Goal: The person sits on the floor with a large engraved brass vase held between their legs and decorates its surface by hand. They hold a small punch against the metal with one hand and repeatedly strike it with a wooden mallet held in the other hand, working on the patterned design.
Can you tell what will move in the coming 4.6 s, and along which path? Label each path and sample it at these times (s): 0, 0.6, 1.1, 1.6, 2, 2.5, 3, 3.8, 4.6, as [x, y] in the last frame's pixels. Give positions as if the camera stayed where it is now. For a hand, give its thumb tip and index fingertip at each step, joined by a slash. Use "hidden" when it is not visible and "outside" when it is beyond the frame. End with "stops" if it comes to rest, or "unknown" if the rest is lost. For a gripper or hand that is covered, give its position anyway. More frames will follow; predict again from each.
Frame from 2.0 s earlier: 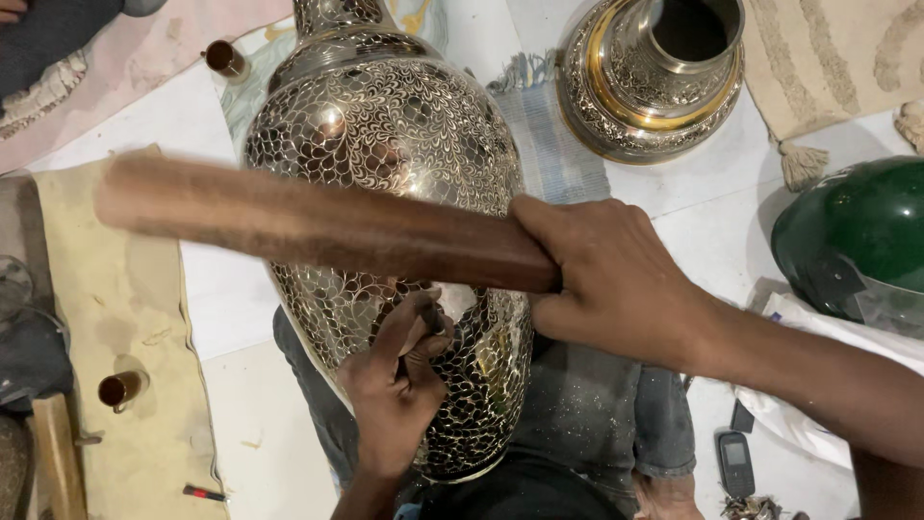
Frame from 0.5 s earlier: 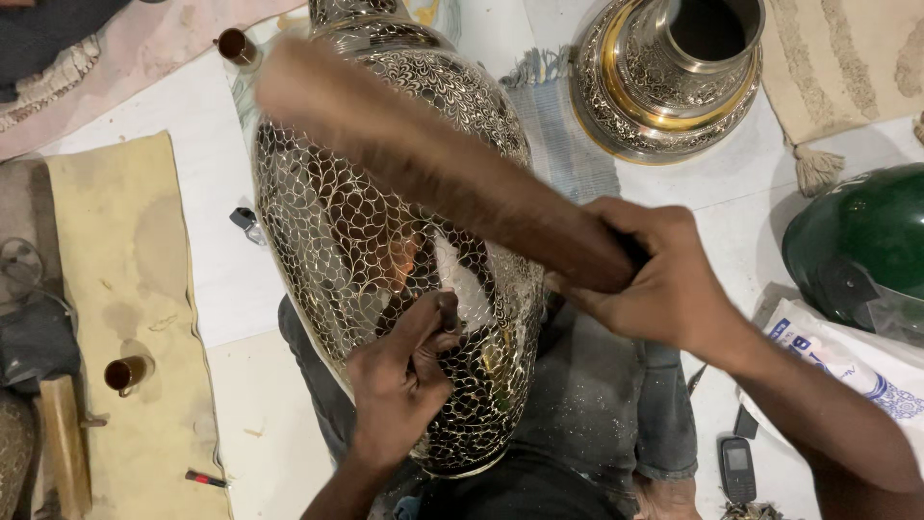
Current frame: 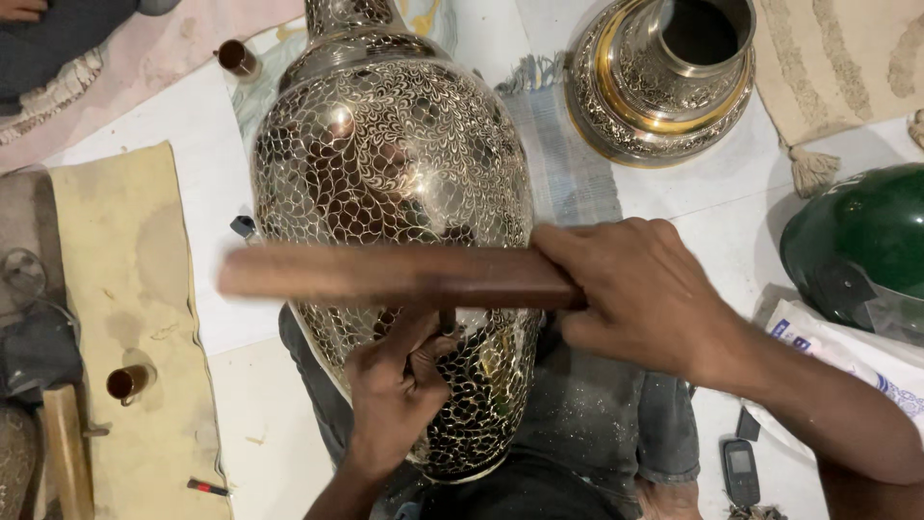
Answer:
long wooden mallet: [419, 276] [425, 181] [443, 189] [440, 279] [451, 262] [481, 249] [484, 275] [571, 213] [527, 259]
small dark metal punch: [446, 321] [451, 312] [457, 307] [456, 320] [461, 314] [469, 308] [472, 318] [487, 305] [486, 306]
left hand: [418, 345]/[435, 302] [422, 363]/[438, 301] [423, 353]/[439, 299] [419, 345]/[445, 291] [424, 346]/[452, 291] [424, 343]/[459, 294] [428, 348]/[468, 290] [444, 343]/[479, 290] [447, 336]/[478, 290]
right hand: [571, 308]/[561, 263] [571, 313]/[555, 261] [569, 322]/[562, 273] [573, 322]/[563, 282] [580, 326]/[568, 283] [585, 331]/[576, 294] [583, 321]/[575, 295] [606, 319]/[607, 294] [605, 323]/[607, 307]

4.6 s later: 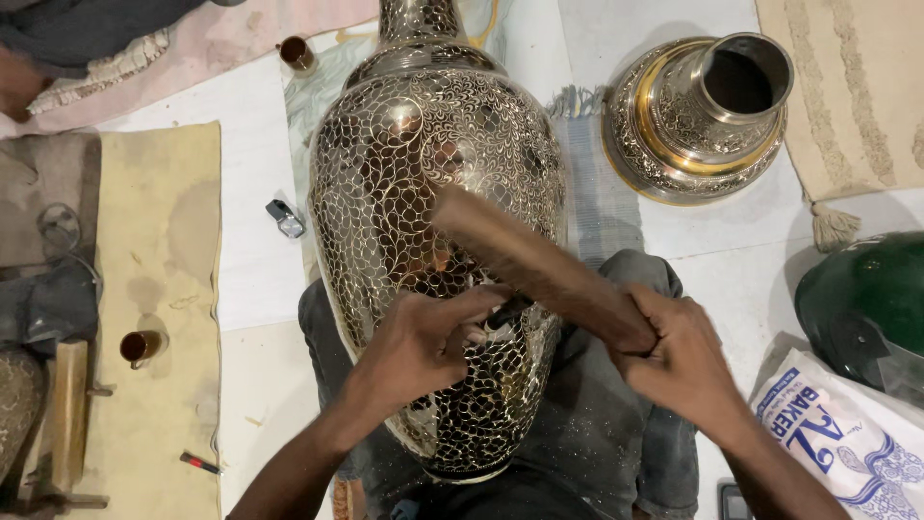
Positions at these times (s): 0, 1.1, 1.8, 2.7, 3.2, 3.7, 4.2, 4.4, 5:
long wooden mallet: [549, 274] [614, 221] [575, 208] [520, 257] [594, 212] [549, 238] [505, 262] [503, 264] [535, 217]
small dark metal punch: [505, 313] [503, 313] [504, 309] [502, 311] [506, 308] [497, 298] [490, 306] [489, 305] [499, 297]
left hand: [463, 338]/[501, 296] [459, 351]/[497, 300] [451, 340]/[492, 295] [452, 340]/[495, 293] [448, 336]/[494, 298] [452, 327]/[491, 276] [451, 324]/[484, 296] [449, 334]/[488, 286] [451, 336]/[495, 275]
right hand: [618, 346]/[622, 330] [614, 349]/[611, 331] [601, 324]/[606, 304] [596, 330]/[599, 301] [598, 334]/[597, 305] [578, 342]/[576, 312] [612, 319]/[601, 292] [596, 321]/[598, 292] [593, 304]/[597, 289]

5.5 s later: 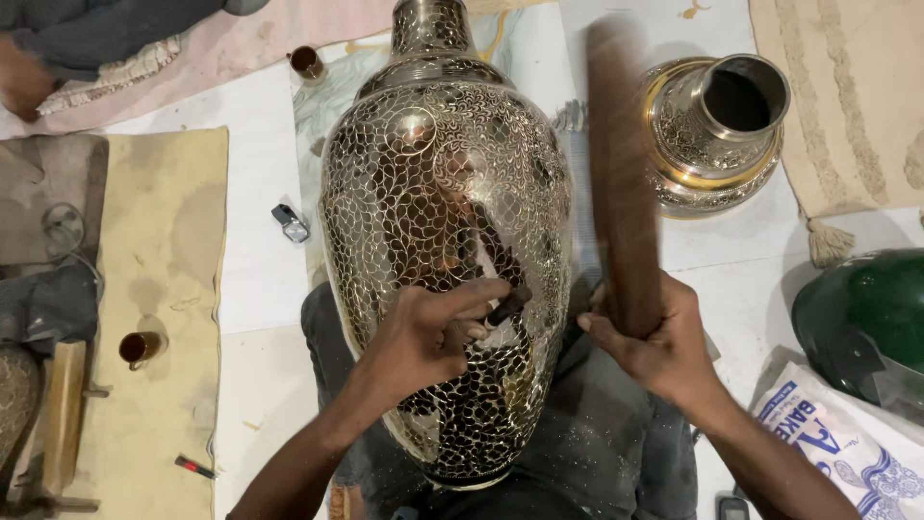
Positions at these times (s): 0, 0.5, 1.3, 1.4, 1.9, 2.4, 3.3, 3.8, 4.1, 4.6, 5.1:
long wooden mallet: [624, 188] [531, 277] [623, 236] [547, 276] [566, 268] [619, 291] [568, 301] [540, 288] [539, 245] [578, 205] [570, 223]
small dark metal punch: [505, 308] [504, 316] [519, 313] [515, 316] [521, 315] [484, 270] [502, 309] [489, 315] [491, 309] stops
left hand: [461, 340]/[504, 290] [452, 332]/[504, 296] [471, 335]/[511, 295] [471, 333]/[511, 298] [467, 336]/[514, 301] [481, 307]/[490, 255] [446, 329]/[498, 292] [435, 328]/[492, 292] [433, 322]/[485, 287] [429, 337]/[481, 279] [430, 343]/[478, 285]
right hand: [596, 326]/[603, 307] [604, 339]/[611, 324] [603, 350]/[608, 331] [603, 350]/[607, 326] [590, 339]/[617, 335] [565, 371]/[578, 364] [563, 381]/[581, 358] [624, 351]/[634, 338] [577, 343]/[593, 322] [592, 325]/[590, 298] [593, 349]/[584, 307]

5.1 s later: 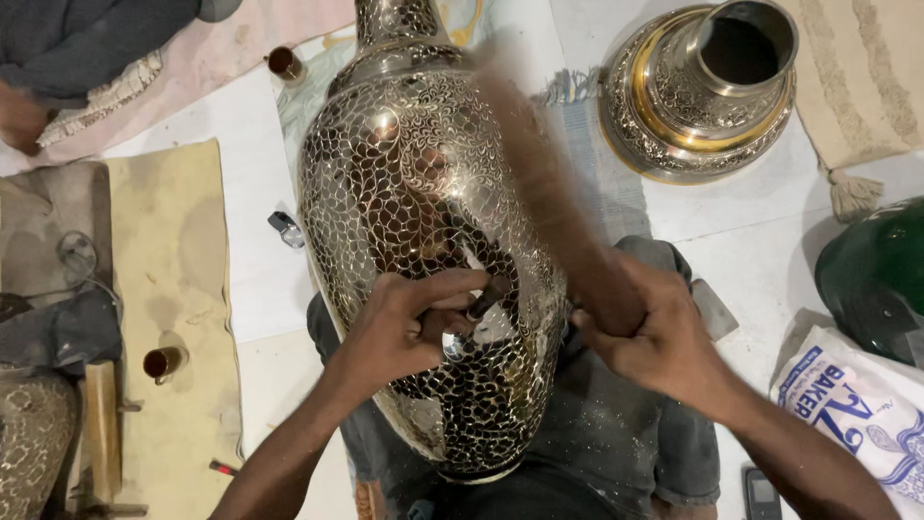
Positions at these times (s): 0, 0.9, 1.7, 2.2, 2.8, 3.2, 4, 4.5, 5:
long wooden mallet: [563, 205] [521, 247] [562, 170] [477, 200] [490, 221] [477, 242] [564, 165] [586, 211] [513, 238]
small dark metal punch: [488, 298] [489, 302] [480, 286] [481, 284] [484, 291] [482, 295] [494, 294] [453, 265] [474, 295]
left hand: [431, 340]/[475, 277] [438, 325]/[482, 282] [435, 312]/[476, 267] [433, 317]/[478, 265] [435, 322]/[481, 268] [439, 325]/[472, 283] [441, 325]/[487, 276] [466, 293]/[463, 246] [439, 313]/[470, 274]
right hand: [597, 333]/[585, 291] [586, 339]/[588, 306] [575, 299]/[584, 265] [588, 306]/[588, 280] [597, 315]/[590, 280] [598, 313]/[589, 277] [598, 320]/[589, 288] [561, 329]/[574, 315] [589, 325]/[584, 279]

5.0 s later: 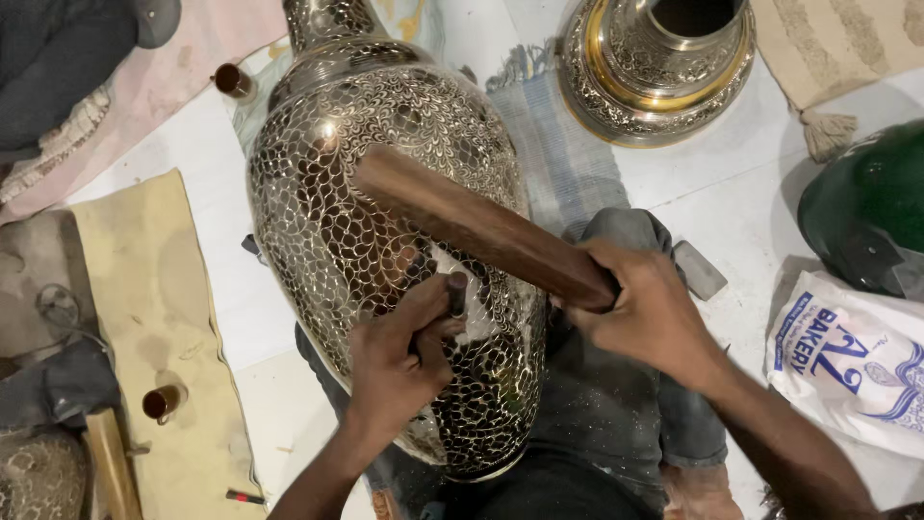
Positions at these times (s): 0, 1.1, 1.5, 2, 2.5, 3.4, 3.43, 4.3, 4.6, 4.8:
long wooden mallet: [488, 231] [399, 141] [413, 240] [416, 182] [427, 247] [441, 223] [434, 219] [392, 210] [374, 182] [370, 160]
small dark metal punch: [456, 295] [445, 291] [446, 297] [451, 293] [454, 299] [435, 293] [434, 290] [435, 284] stops
left hand: [424, 317]/[448, 274] [416, 334]/[437, 275] [425, 343]/[435, 288] [422, 344]/[440, 282] [419, 340]/[446, 281] [413, 322]/[425, 272] [414, 321]/[424, 270] [416, 327]/[426, 272] [414, 322]/[426, 271] [410, 328]/[425, 270]
right hand: [576, 308]/[564, 262] [565, 282]/[557, 249] [568, 291]/[555, 249] [573, 293]/[562, 252] [572, 291]/[561, 252] [568, 278]/[547, 237] [562, 274]/[545, 235] [548, 267]/[522, 236] [560, 272]/[538, 234] [545, 265]/[523, 230]

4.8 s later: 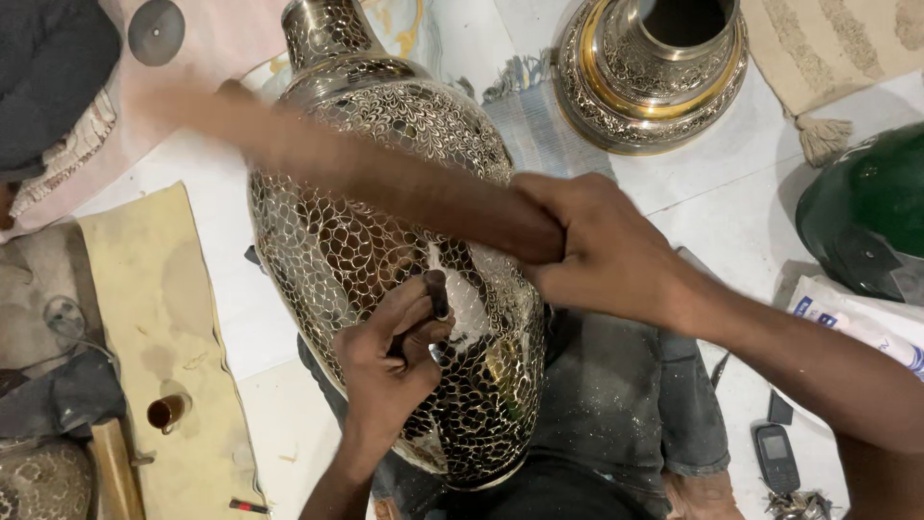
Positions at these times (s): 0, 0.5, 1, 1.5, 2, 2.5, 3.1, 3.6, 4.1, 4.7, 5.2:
long wooden mallet: [368, 173] [390, 222] [402, 171] [425, 242] [449, 165] [442, 251] [525, 119] [484, 218] [461, 140] [435, 164] [459, 118]
small dark metal punch: [437, 293] [438, 296] [446, 293] [456, 298] [461, 292] [462, 299] [471, 287] [459, 284] [454, 287] [462, 284] [466, 281]
left hand: [410, 337]/[424, 280] [414, 339]/[425, 286] [423, 341]/[433, 286] [424, 346]/[439, 280] [427, 344]/[448, 274] [433, 337]/[451, 270] [436, 338]/[458, 273] [421, 337]/[446, 274] [428, 339]/[443, 279] [431, 336]/[449, 269] [430, 337]/[451, 266]
right hand: [542, 274]/[520, 240] [551, 282]/[537, 252] [565, 290]/[553, 249] [569, 288]/[563, 253] [572, 291]/[562, 265] [569, 292]/[560, 259] [557, 278]/[557, 252] [574, 300]/[553, 265] [564, 279]/[553, 247] [553, 276]/[547, 240] [551, 261]/[542, 218]

